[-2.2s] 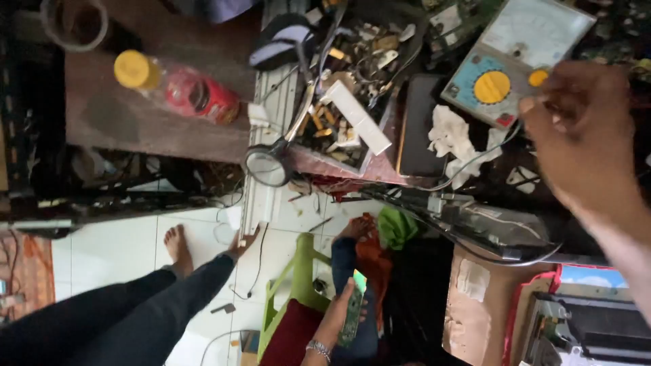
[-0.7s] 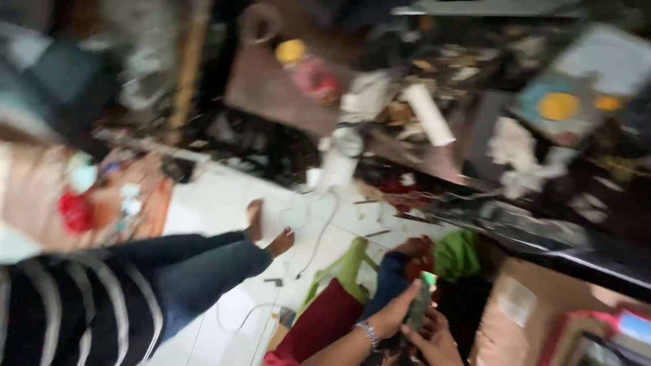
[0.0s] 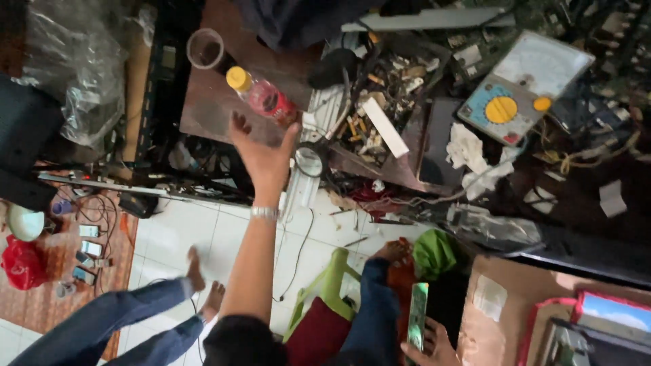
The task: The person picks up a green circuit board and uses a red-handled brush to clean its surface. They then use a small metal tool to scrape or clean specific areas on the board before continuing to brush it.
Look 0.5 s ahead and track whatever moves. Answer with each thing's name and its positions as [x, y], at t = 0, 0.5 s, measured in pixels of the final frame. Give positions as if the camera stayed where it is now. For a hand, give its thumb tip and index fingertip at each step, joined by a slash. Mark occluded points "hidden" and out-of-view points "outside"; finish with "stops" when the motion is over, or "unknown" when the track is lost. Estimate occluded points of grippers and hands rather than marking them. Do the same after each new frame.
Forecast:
plastic bottle with yellow cap and red label: [262, 97] [203, 103]
left hand: [295, 126]/[234, 113] [245, 108]/[212, 107]

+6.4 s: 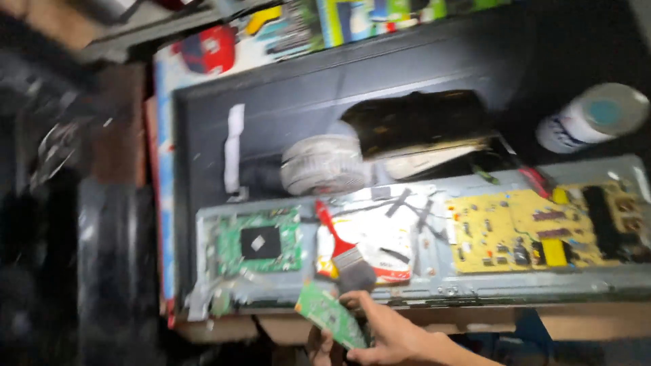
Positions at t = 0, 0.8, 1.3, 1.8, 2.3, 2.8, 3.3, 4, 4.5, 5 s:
small green circuit board: [332, 316] [283, 355] outside outside [256, 365] [289, 338] [299, 360] outside [293, 354] outside
red-handled paintbrush: [342, 249] [342, 249] [342, 249] [342, 249] [342, 249] [353, 243] outside outside outside outside
left hand: [327, 331]/[330, 302] outside/[287, 339] outside/[281, 360] outside/[278, 355] outside/[265, 336] [263, 340]/[302, 314] [279, 363]/[316, 344] outside/[316, 363] [273, 365]/[300, 340] outside/[315, 364]
right hand: [345, 354]/[340, 301] outside/[294, 341] outside/[299, 350] outside/[280, 363] [346, 343]/[345, 322] [346, 265]/[367, 245] outside outside outside outside

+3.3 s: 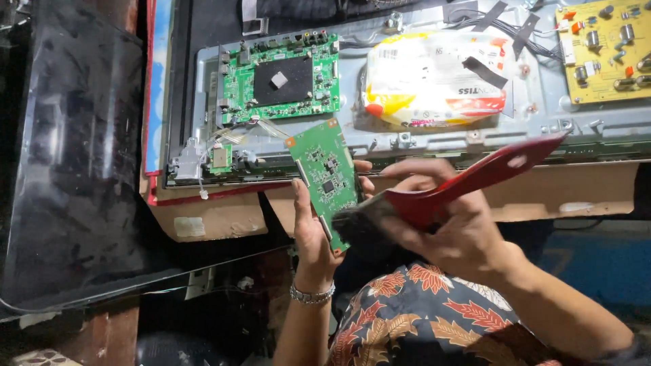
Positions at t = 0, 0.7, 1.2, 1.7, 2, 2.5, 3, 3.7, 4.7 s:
small green circuit board: [328, 183] [313, 207] [311, 206] [319, 219] [311, 202] [331, 194] [334, 188] [337, 179] [341, 202]
red-handled paintbrush: [432, 201] [397, 223] [387, 242] [399, 204] [389, 250] [415, 136] [420, 129] [420, 280] [438, 168]
left hand: [297, 182]/[355, 164] [282, 207]/[350, 196] [283, 212]/[321, 194] [285, 212]/[348, 201] [283, 204]/[323, 185] [296, 179]/[355, 173] [298, 164]/[356, 174] [313, 157]/[372, 185] [317, 166]/[376, 185]
right hand: [388, 213]/[394, 175] [356, 228]/[347, 209] [349, 231]/[339, 215] [390, 217]/[349, 184] [369, 236]/[339, 227] [367, 167]/[365, 145] [391, 168]/[359, 158] [405, 229]/[367, 218] [397, 179]/[379, 156]

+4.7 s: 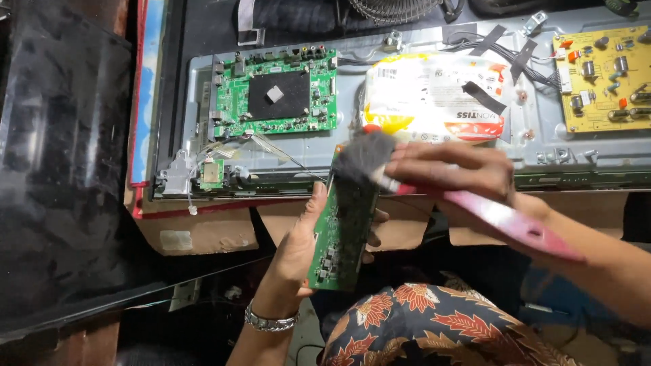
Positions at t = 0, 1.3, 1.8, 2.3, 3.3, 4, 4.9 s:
small green circuit board: [342, 222] [374, 188] [372, 197] [364, 190] [363, 210] [354, 198] [374, 207]
red-handled paintbrush: [448, 195] [493, 156] [481, 158] [465, 230] [498, 153] [462, 200] [453, 202]
left hand: [317, 184]/[379, 205] [340, 166]/[399, 167] [333, 173]/[375, 161] [334, 174]/[391, 170] [328, 184]/[389, 188] [320, 189]/[377, 175] [350, 201]/[383, 178]
right hand: [405, 204]/[386, 180] [435, 163]/[429, 130] [435, 197]/[430, 185] [418, 222]/[405, 211] [428, 160]/[422, 149] [410, 199]/[403, 182] [401, 194]/[410, 192]

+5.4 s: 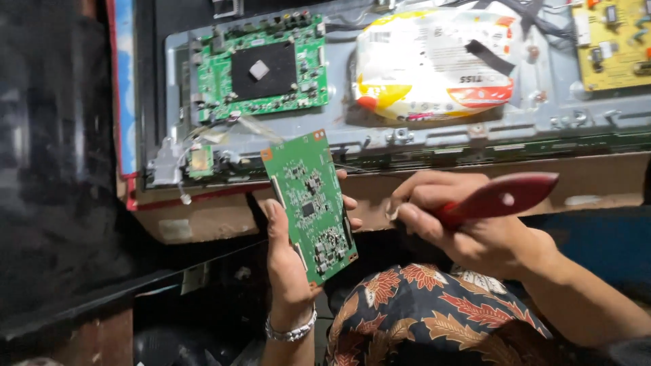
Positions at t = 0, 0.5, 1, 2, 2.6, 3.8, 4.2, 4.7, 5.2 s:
small green circuit board: [310, 208] [277, 208] [296, 217] [358, 157] [368, 179] [363, 184] [408, 218] [377, 187] [364, 211]
red-handled paintbrush: [468, 208] [404, 241] [417, 173] [444, 233] [479, 246] [527, 163] [548, 150] [521, 197] [506, 166]
small pale scrap of tape: [392, 211] [360, 264] [365, 259] [379, 242] [414, 256] hidden hidden hidden [443, 207]
left hand: [271, 203]/[332, 174] [239, 205]/[299, 176] [266, 225]/[319, 201] [325, 149]/[371, 152] [337, 173]/[400, 182] [331, 184]/[379, 172] [368, 262]/[409, 229] [350, 192]/[351, 206] [346, 211]/[343, 237]
right hand: [410, 200]/[401, 215] [374, 241]/[354, 209] [364, 184]/[350, 157] [460, 195]/[383, 179] [433, 252]/[405, 244] [548, 110]/[473, 146] [502, 181]/[486, 169] [476, 202]/[469, 178] [445, 196]/[434, 182]

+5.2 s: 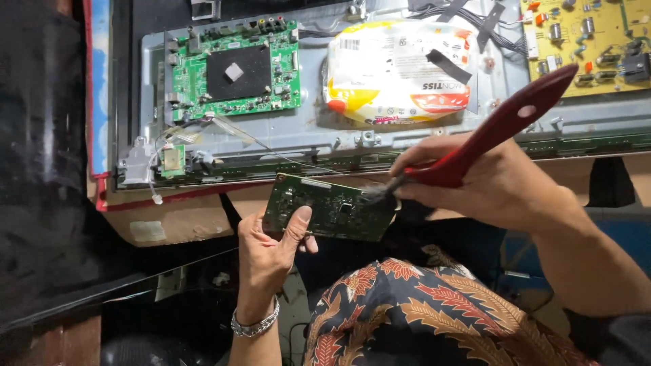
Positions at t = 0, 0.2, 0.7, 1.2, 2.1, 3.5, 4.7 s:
small green circuit board: [329, 209] [330, 206] [344, 213] [326, 209] [338, 204] [339, 139] [323, 140]
red-handled paintbrush: [453, 166] [461, 153] [463, 141] [498, 154] [434, 198] [465, 70] [423, 199]
small pale scrap of tape: [398, 203] [384, 189] hidden hidden [354, 203] hidden hidden
left hand: [311, 209]/[308, 235] [307, 210]/[303, 234] [317, 207]/[311, 211] [301, 186]/[301, 151] [283, 182]/[322, 155] [338, 45]/[364, 52] [283, 72]/[308, 82]
right hand: [399, 193]/[390, 180] [402, 180]/[399, 161] [395, 147]/[386, 125] [442, 160]/[433, 142] [360, 202]/[357, 190] [403, 202]/[365, 206] [376, 185]/[354, 163]

